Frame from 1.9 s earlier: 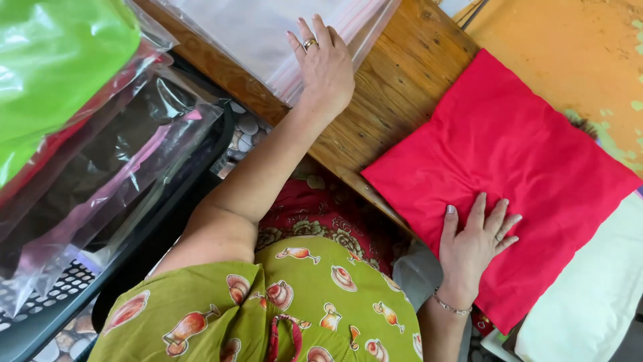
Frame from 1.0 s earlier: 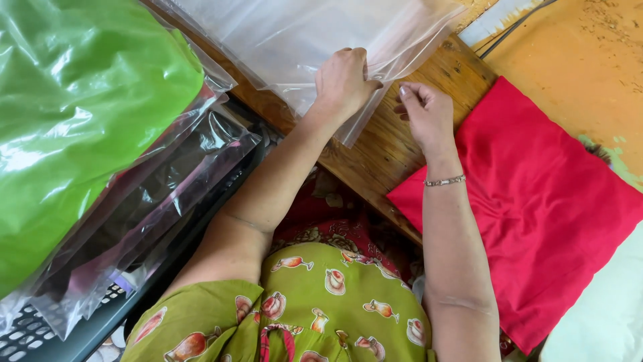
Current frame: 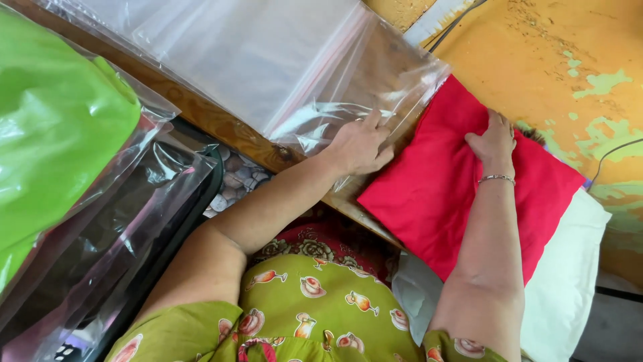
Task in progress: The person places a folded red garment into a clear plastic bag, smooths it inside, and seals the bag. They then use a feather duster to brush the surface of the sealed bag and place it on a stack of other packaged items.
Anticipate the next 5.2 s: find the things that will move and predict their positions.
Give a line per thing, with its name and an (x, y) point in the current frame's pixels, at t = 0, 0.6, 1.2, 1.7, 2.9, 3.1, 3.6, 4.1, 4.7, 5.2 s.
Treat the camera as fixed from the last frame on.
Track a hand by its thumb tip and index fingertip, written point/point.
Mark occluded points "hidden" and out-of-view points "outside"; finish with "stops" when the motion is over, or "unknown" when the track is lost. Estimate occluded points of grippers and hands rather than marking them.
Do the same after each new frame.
red folded garment: (467, 186) (476, 205) (500, 218) (496, 208) (472, 197) (466, 183) (453, 170) (449, 164) (441, 186) (441, 175)
clear plastic zip bag: (342, 85) (353, 90) (358, 115) (382, 132) (369, 133) (377, 141) (372, 134) (376, 126) (373, 130) (399, 157)
left hand: (394, 149)/(381, 141) (393, 173)/(385, 140) (374, 145)/(388, 137) (413, 168)/(472, 141) (440, 155)/(428, 114) (459, 177)/(444, 136) (442, 180)/(437, 128) (441, 136)/(443, 113) (435, 147)/(459, 120) (474, 189)/(502, 169)
right hand: (467, 138)/(489, 111) (427, 197)/(454, 179) (515, 224)/(513, 193) (465, 191)/(449, 163) (438, 195)/(432, 191) (436, 153)/(437, 162) (489, 178)/(500, 163) (464, 179)/(467, 173) (469, 215)/(459, 196) (492, 177)/(490, 194)

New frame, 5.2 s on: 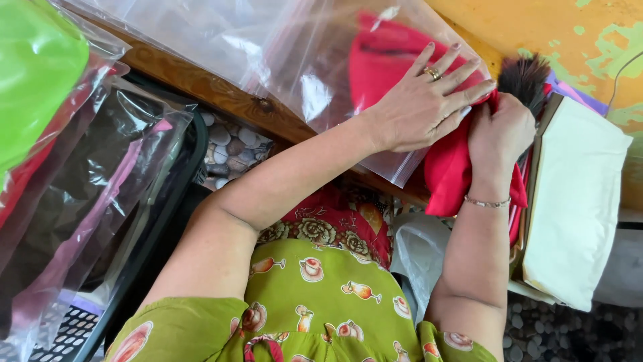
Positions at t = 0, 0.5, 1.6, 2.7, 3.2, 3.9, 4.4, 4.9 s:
red folded garment: (432, 106) (418, 96) (391, 84) (397, 88) (385, 77) (381, 76) (356, 72) (425, 100)
clear plastic zip bag: (377, 80) (378, 75) (377, 69) (396, 89) (393, 92) (394, 91) (379, 87) (433, 110)
left hand: (465, 111)/(494, 83) (453, 116)/(469, 89) (452, 113)/(457, 56) (490, 120)/(514, 91) (498, 153)/(520, 121) (465, 106)/(454, 60) (481, 98)/(468, 50) (409, 92)/(391, 52)
right hand: (489, 102)/(488, 121) (440, 133)/(454, 92) (480, 101)/(507, 72) (473, 129)/(482, 99) (463, 128)/(464, 113) (514, 99)/(465, 71) (500, 89)/(479, 76) (586, 129)/(527, 122)

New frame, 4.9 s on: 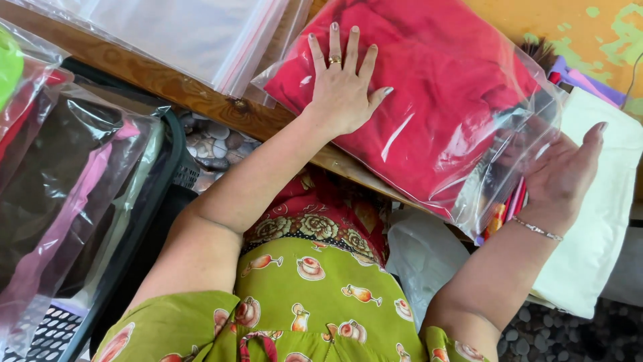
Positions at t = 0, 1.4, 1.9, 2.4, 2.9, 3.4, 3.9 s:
red folded garment: (412, 96) (357, 88) (374, 84) stops
clear plastic zip bag: (422, 106) (367, 97) (385, 96) (379, 86) stops
left hand: (393, 88)/(374, 44) (404, 94)/(392, 49) (401, 99)/(386, 53) (401, 59)/(398, 14) (399, 68)/(390, 27) (404, 64)/(390, 16) (398, 65)/(389, 19)
right hand: (590, 126)/(524, 118) (447, 143)/(441, 130) (555, 143)/(559, 139) (384, 102)/(417, 72) (387, 108)/(416, 78) (422, 87)/(434, 68) (403, 56)/(420, 30)

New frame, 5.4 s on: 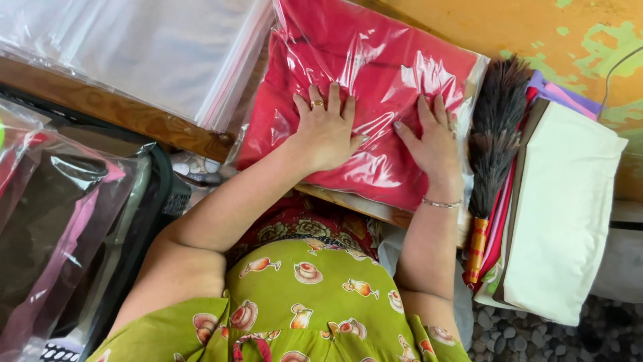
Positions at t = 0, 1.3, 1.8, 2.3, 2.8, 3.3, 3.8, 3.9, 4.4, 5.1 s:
black feather duster with orange handle: (492, 156) (492, 156) (492, 156) (492, 156) (492, 156) (492, 156) (510, 141) (543, 116) (476, 142) (487, 153)
left hand: (361, 138)/(349, 98) (392, 71)/(368, 19) (397, 97)/(380, 39) (394, 84)/(378, 29) (394, 88)/(379, 30) (394, 85)/(378, 28) (384, 50)/(364, 5) (377, 42)/(355, 0) (376, 40)/outside (374, 35)/outside
right hand: (396, 124)/(421, 97) (464, 95)/(477, 91) (476, 79)/(491, 66) (395, 70)/(410, 47) (415, 67)/(431, 48) (448, 96)/(483, 80) (509, 189)/(514, 186) (517, 184)/(527, 178) (479, 186)/(485, 161) (497, 193)/(503, 168)

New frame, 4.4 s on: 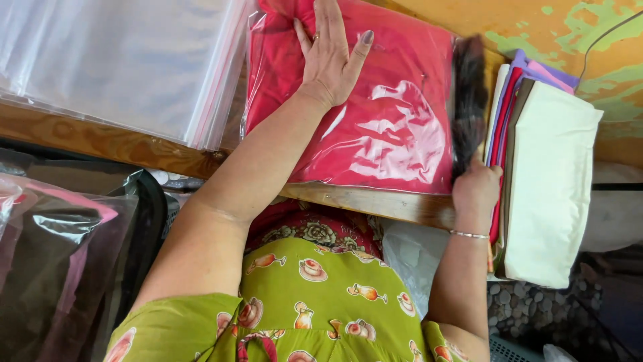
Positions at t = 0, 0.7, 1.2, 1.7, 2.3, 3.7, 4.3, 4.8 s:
red folded garment: (352, 96) (352, 96) (352, 96) (352, 96) (352, 96) (352, 96) (390, 118) (379, 128)
clear plastic zip bag: (357, 98) (357, 98) (357, 98) (357, 98) (357, 98) (357, 98) (400, 115) (381, 126)
black feather duster with orange handle: (470, 131) (482, 141) (443, 120) (394, 130) (399, 110) (498, 145) stops
left hand: (367, 35)/outside (365, 31)/outside (364, 29)/outside (364, 28)/outside (365, 31)/outside (364, 45)/(344, 1) (346, 50)/(344, 53) (368, 123)/(348, 68)
right hand: (473, 172)/(476, 147) (491, 177)/(494, 153) (458, 169)/(457, 148) (422, 177)/(418, 153) (428, 159)/(424, 137) (419, 195)/(440, 160) (536, 135)/(542, 105) (381, 201)/(388, 159)

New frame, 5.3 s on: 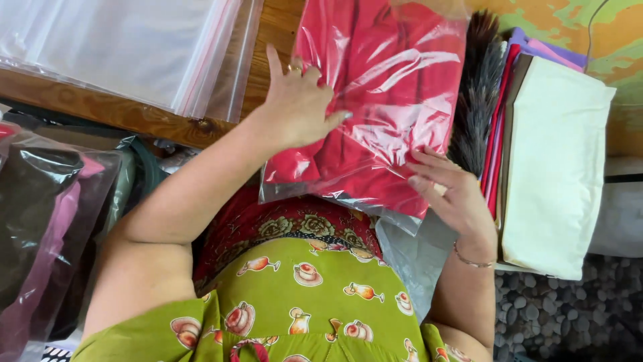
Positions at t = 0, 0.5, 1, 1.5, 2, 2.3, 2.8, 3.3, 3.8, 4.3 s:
red folded garment: (372, 106) (361, 107) (359, 98) (359, 98) (356, 100) (349, 123) (347, 131) stops
clear plastic zip bag: (372, 106) (361, 105) (359, 96) (359, 96) (356, 98) (348, 124) (346, 129) stops
left hand: (353, 116)/(331, 100) (378, 39)/(370, 1) (366, 44)/(359, 6) (366, 41)/(357, 3) (339, 29)/outside (326, 74)/(315, 10) (392, 45)/(389, 14) (382, 58)/(378, 34) (382, 58)/(375, 34) (377, 66)/(376, 37)
right hand: (411, 180)/(408, 160) (414, 60)/(434, 35) (389, 52)/(414, 29) (390, 54)/(414, 31) (431, 75)/(459, 54) (426, 115)/(438, 97) (411, 60)/(426, 35) (389, 63)/(404, 43) (389, 64)/(403, 44) (376, 64)/(395, 37)

